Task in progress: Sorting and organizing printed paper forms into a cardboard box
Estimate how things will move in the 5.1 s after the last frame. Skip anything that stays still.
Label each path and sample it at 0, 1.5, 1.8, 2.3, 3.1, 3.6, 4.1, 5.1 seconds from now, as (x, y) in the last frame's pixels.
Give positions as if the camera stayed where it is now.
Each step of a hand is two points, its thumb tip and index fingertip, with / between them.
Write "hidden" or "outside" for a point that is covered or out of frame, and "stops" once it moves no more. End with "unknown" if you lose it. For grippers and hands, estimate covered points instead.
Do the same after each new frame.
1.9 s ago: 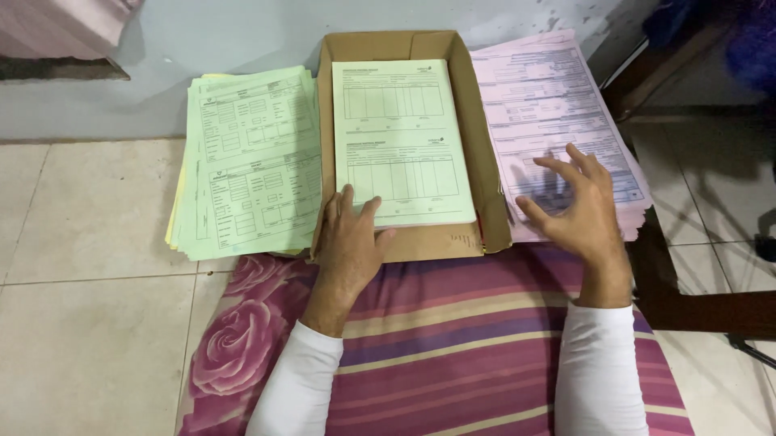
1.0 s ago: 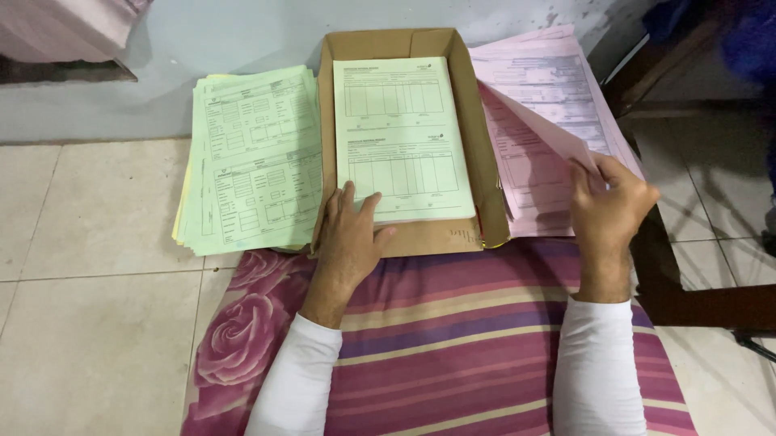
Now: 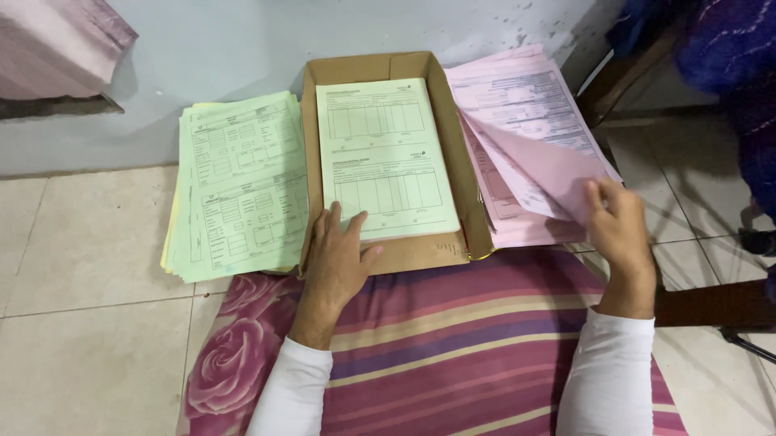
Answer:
pink form with dense rows and a blue band: (533, 139) (381, 161) (384, 162) (381, 163) (371, 159) (371, 159) (371, 159) hidden
green form with small boxes: (246, 183) (246, 183) (246, 183) (246, 183) (246, 183) (247, 183) (237, 162) (374, 159)
left hand: (381, 250)/(364, 215) (343, 232)/(350, 215) (361, 249)/(349, 203) (370, 249)/(350, 210) (278, 212)/(241, 186) (292, 245)/(252, 213) (210, 212)/(213, 197) (380, 243)/(365, 200)
right hand: (589, 186)/(587, 205) (403, 238)/(392, 227) (402, 238)/(385, 217) (397, 250)/(406, 196) (402, 239)/(411, 200) (403, 241)/(408, 206) (399, 240)/(405, 207) (437, 217)/(426, 193)

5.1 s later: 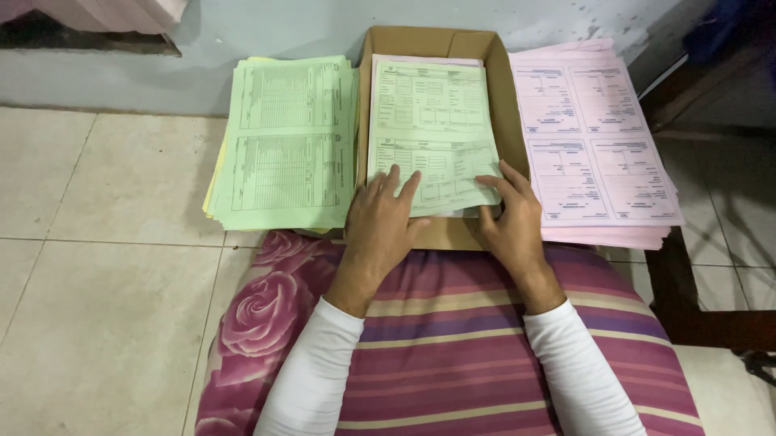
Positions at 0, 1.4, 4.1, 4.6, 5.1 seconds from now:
left hand: (426, 223)/(418, 177) (413, 219)/(404, 183) (421, 222)/(406, 186) (420, 223)/(405, 186) (409, 216)/(398, 184)
right hand: (487, 205)/(480, 179) (460, 217)/(463, 183) unknown

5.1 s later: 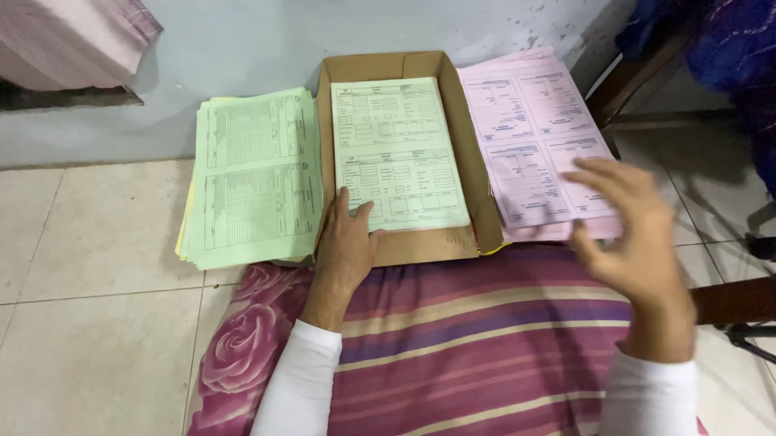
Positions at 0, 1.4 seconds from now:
pink form with four panels: (537, 139) (415, 157)
left hand: (381, 231)/(367, 201) (364, 215)/(371, 204)
right hand: (577, 225)/(567, 176) (409, 221)/(406, 205)

